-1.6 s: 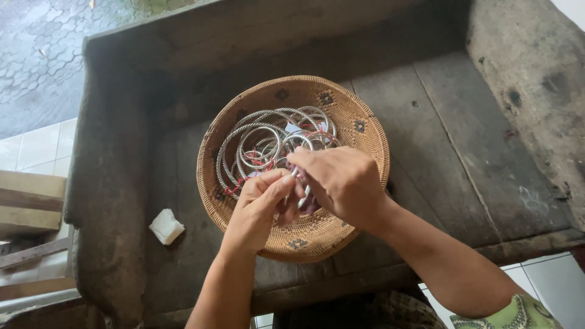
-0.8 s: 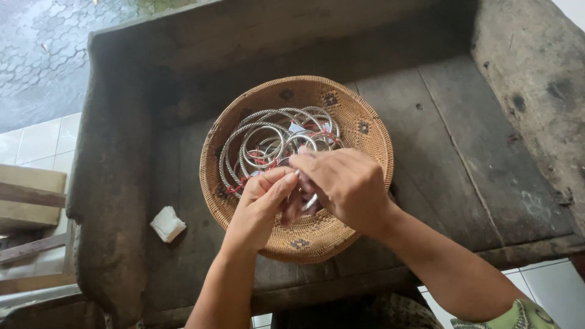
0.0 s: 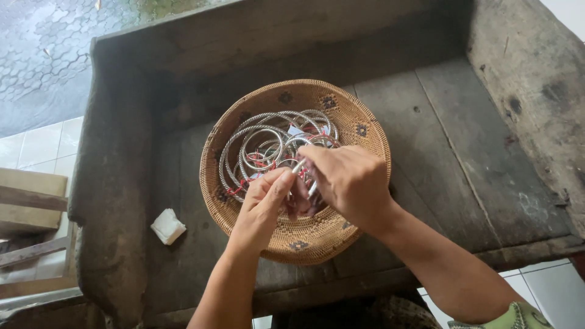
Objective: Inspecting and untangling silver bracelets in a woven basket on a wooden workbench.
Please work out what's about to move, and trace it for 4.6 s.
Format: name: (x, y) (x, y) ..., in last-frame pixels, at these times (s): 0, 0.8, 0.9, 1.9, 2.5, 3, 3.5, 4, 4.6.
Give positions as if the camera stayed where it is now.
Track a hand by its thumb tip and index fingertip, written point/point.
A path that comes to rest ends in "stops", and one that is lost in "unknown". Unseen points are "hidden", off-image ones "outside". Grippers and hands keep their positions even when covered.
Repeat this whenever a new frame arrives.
silver bangle: (305, 177) (306, 168) (309, 164) (320, 170) (307, 175) (277, 165) (284, 175) (271, 173) (298, 178)
small purple polishing cloth: (310, 167) (312, 156) (321, 148) (315, 152) (319, 161) (301, 183) (300, 180) (303, 197) (328, 143)
left hand: (291, 174)/(307, 193) (292, 177)/(310, 189) (294, 177)/(311, 189) (315, 199)/(328, 204) (294, 183)/(312, 184) (258, 158)/(268, 132) (288, 172)/(286, 137) (253, 163)/(263, 129) (306, 197)/(292, 131)
right hand: (307, 165)/(302, 151) (312, 157)/(306, 147) (317, 150)/(311, 142) (305, 161)/(294, 161) (316, 155)/(306, 143) (300, 187)/(287, 177) (291, 190)/(283, 186) (290, 204)/(278, 193) (322, 147)/(321, 139)

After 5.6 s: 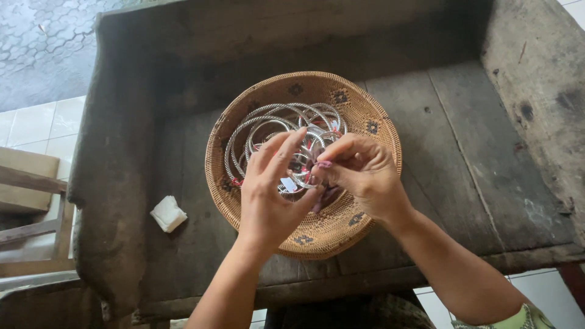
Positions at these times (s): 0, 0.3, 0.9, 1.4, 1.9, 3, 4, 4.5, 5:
silver bangle: (303, 164) (298, 163) (300, 166) (313, 158) (324, 158) (331, 161) (326, 171) (313, 168) (329, 165)
small purple polishing cloth: (323, 163) (316, 157) (314, 156) (335, 144) (340, 136) (333, 138) (330, 146) (311, 152) (324, 159)
left hand: (316, 184)/(301, 130) (315, 178)/(285, 120) (313, 184)/(294, 129) (323, 181)/(296, 132) (312, 173)/(325, 171) (324, 188)/(337, 191) (332, 197)/(332, 192) (314, 175)/(317, 186) (325, 186)/(319, 199)
right hand: (317, 169)/(324, 162) (320, 167)/(317, 161) (319, 166)/(325, 155) (331, 150)/(330, 135) (336, 142)/(331, 127) (336, 142)/(332, 130) (335, 153)/(327, 142) (321, 173)/(306, 160) (336, 158)/(325, 153)

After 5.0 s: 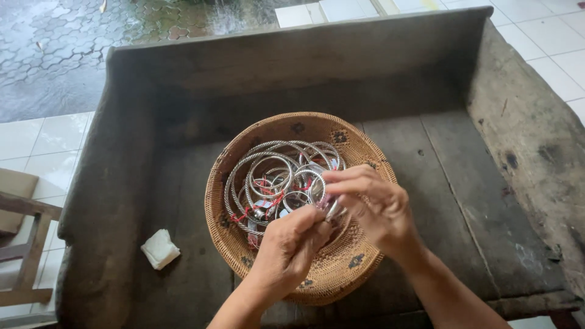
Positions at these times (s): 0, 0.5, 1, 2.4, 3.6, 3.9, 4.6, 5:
silver bangle: (333, 207) (322, 211) (324, 211) (345, 210) (345, 209) (349, 208) (343, 200) (337, 217)
small purple polishing cloth: (328, 200) (350, 226) (341, 213) (351, 216) (344, 210) (349, 216) (348, 202) (355, 219)
left hand: (328, 227)/(321, 239) (303, 212)/(313, 213) (323, 221)/(320, 219) (338, 241)/(337, 240) (337, 240)/(322, 251) (342, 243)/(342, 246) (325, 232)/(334, 232) (338, 241)/(331, 237)
right hand: (340, 200)/(329, 194) (350, 216)/(334, 219) (330, 216)/(327, 218) (348, 216)/(338, 199) (327, 232)/(339, 185) (350, 211)/(343, 202) (332, 211)/(332, 189) (361, 189)/(340, 215)

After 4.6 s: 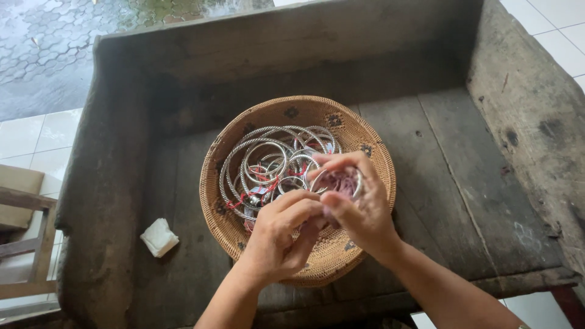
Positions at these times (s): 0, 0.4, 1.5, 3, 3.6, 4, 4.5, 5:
silver bangle: (336, 186) (330, 203) (329, 198) (328, 201) (333, 202) (330, 200) stops
small purple polishing cloth: (341, 187) (349, 204) (340, 196) (344, 204) (349, 196) (354, 198) stops
left hand: (319, 218)/(328, 218) (331, 226)/(325, 223) (328, 222)/(325, 225) (333, 229)/(313, 234) (316, 223)/(315, 230) (318, 218)/(311, 227) (318, 219)/(323, 222) (323, 219)/(322, 220)
right hand: (325, 197)/(325, 175) (354, 173)/(334, 201) (347, 180)/(332, 182) (341, 182)/(327, 187) (334, 194)/(345, 175) (346, 165)/(335, 197) (342, 162)/(317, 193) (344, 167)/(339, 199)

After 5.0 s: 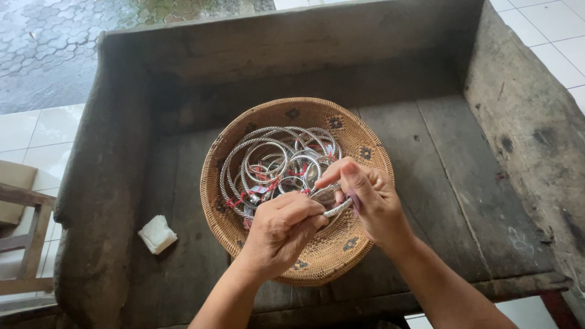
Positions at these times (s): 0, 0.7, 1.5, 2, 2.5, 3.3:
silver bangle: (331, 200) (332, 200) (331, 198) (333, 196) (334, 195) (319, 199)
small purple polishing cloth: (354, 201) (352, 201) (352, 197) (352, 199) (356, 198) (334, 214)
left hand: (325, 218)/(324, 219) (327, 218)/(325, 219) (328, 217)/(327, 219) (328, 214)/(325, 216) (327, 213)/(324, 214) (311, 239)/(314, 243)
right hand: (347, 168)/(341, 199) (343, 170)/(318, 189) (343, 173)/(327, 195) (344, 168)/(329, 195) (347, 165)/(322, 185) (342, 201)/(343, 225)

